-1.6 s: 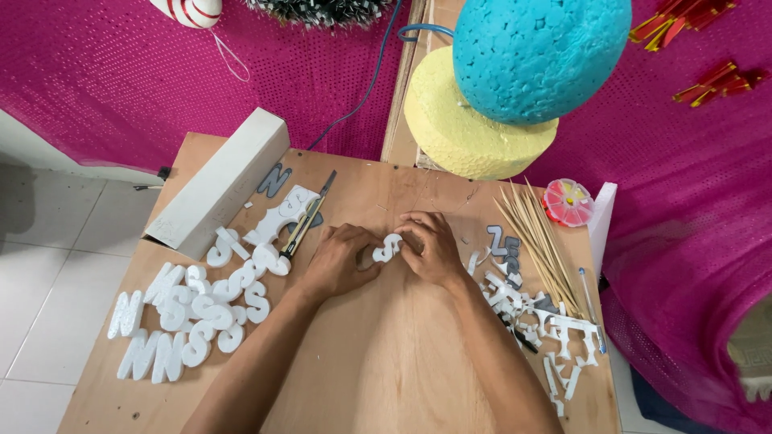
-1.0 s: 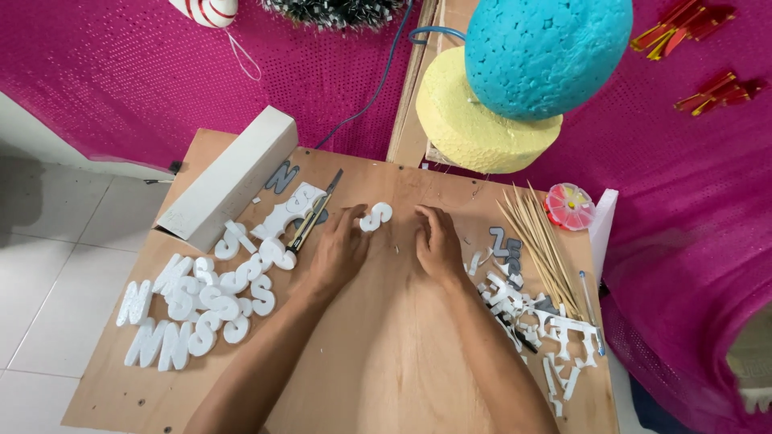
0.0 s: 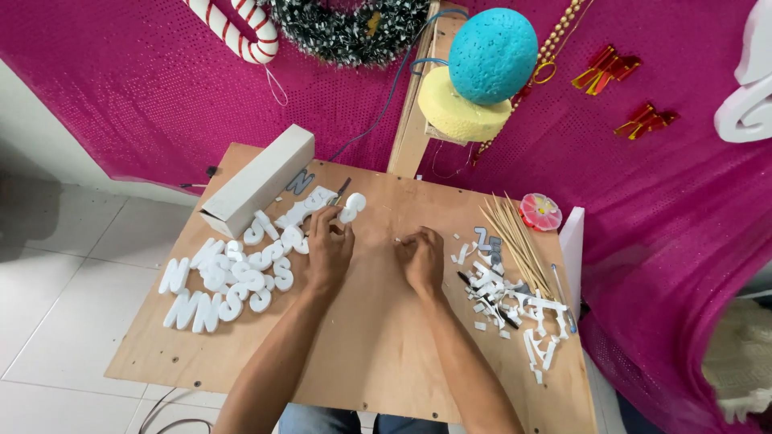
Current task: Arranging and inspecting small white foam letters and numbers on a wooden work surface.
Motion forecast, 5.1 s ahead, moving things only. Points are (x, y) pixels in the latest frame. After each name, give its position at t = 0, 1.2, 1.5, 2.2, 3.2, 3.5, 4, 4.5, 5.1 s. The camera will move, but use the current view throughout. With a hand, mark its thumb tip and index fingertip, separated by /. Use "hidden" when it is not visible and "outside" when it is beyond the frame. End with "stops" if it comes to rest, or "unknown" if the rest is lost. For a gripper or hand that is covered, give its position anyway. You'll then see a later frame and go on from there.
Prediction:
white foam letter S: (352, 207) (364, 265) (335, 259) hidden hidden hidden hidden hidden hidden
white foam piece with traced letter: (309, 205) (309, 205) (309, 205) (315, 201) (371, 227) (372, 231) (389, 225) (386, 224) (398, 229)
left hand: (347, 224)/(341, 209) (353, 257)/(369, 242) (324, 251)/(345, 237) (289, 213)/(297, 201) (367, 245)/(357, 228) (357, 253)/(352, 233) (368, 234)/(372, 212) (365, 230)/(366, 216) (377, 230)/(380, 220)
right hand: (396, 246)/(406, 246) (506, 280)/(517, 292) (465, 290)/(467, 286) (405, 311)/(403, 306) (408, 307)/(406, 302) (423, 290)/(422, 280) (429, 242)/(430, 233) (408, 222)/(406, 213) (410, 225)/(406, 212)

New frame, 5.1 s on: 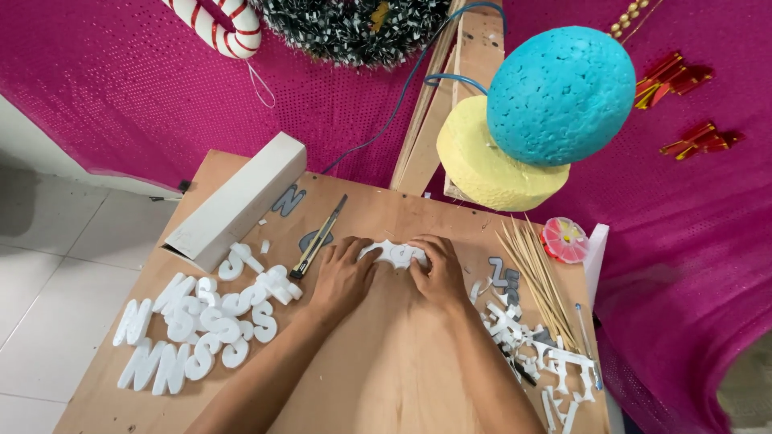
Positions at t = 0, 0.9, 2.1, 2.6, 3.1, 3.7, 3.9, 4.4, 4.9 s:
white foam piece with traced letter: (399, 254) (402, 258) (403, 263) stops
right hand: (414, 260)/(409, 244) (417, 266)/(410, 250) (413, 267)/(408, 253) (412, 267)/(409, 255) (413, 269)/(410, 257) (414, 271)/(411, 259) stops

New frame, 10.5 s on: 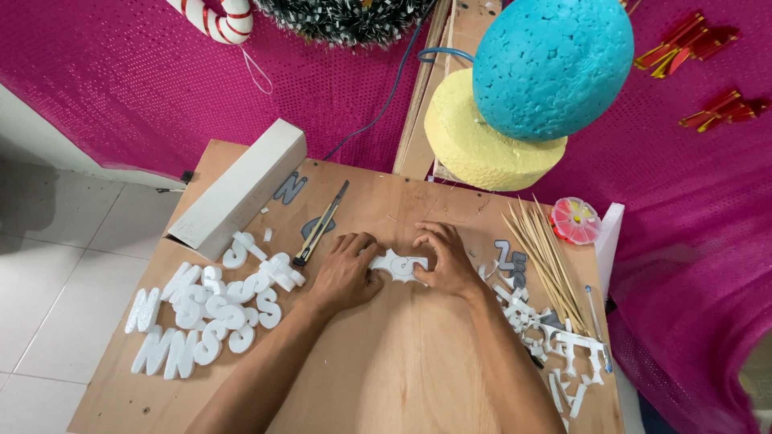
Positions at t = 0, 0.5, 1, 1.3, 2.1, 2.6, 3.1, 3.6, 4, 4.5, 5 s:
white foam piece with traced letter: (402, 266) (400, 268) (403, 277) (400, 295) (402, 332) (408, 328) (423, 314) (401, 317) (409, 307) (428, 248) (409, 235)
star-shaped white foam offcut: hidden hidden (363, 234) (360, 228) (355, 224) (331, 228) stops
left hand: (375, 275)/(380, 256) (371, 275)/(378, 255) (353, 253)/(357, 238) (345, 246)/(351, 241) (344, 253)/(336, 238) (335, 250)/(336, 232) (367, 268)/(366, 268) (367, 295)/(370, 284) (384, 327)/(384, 287) (374, 268)/(378, 260) (386, 240)/(391, 229)
right hand: (415, 271)/(416, 248) (412, 272)/(415, 247) (412, 280)/(414, 248) (407, 296)/(414, 263) (402, 354)/(408, 319) (415, 345)/(414, 304) (429, 334)/(421, 310) (412, 336)/(414, 315) (414, 328)/(421, 309) (429, 261)/(438, 255) (418, 242)/(421, 230)

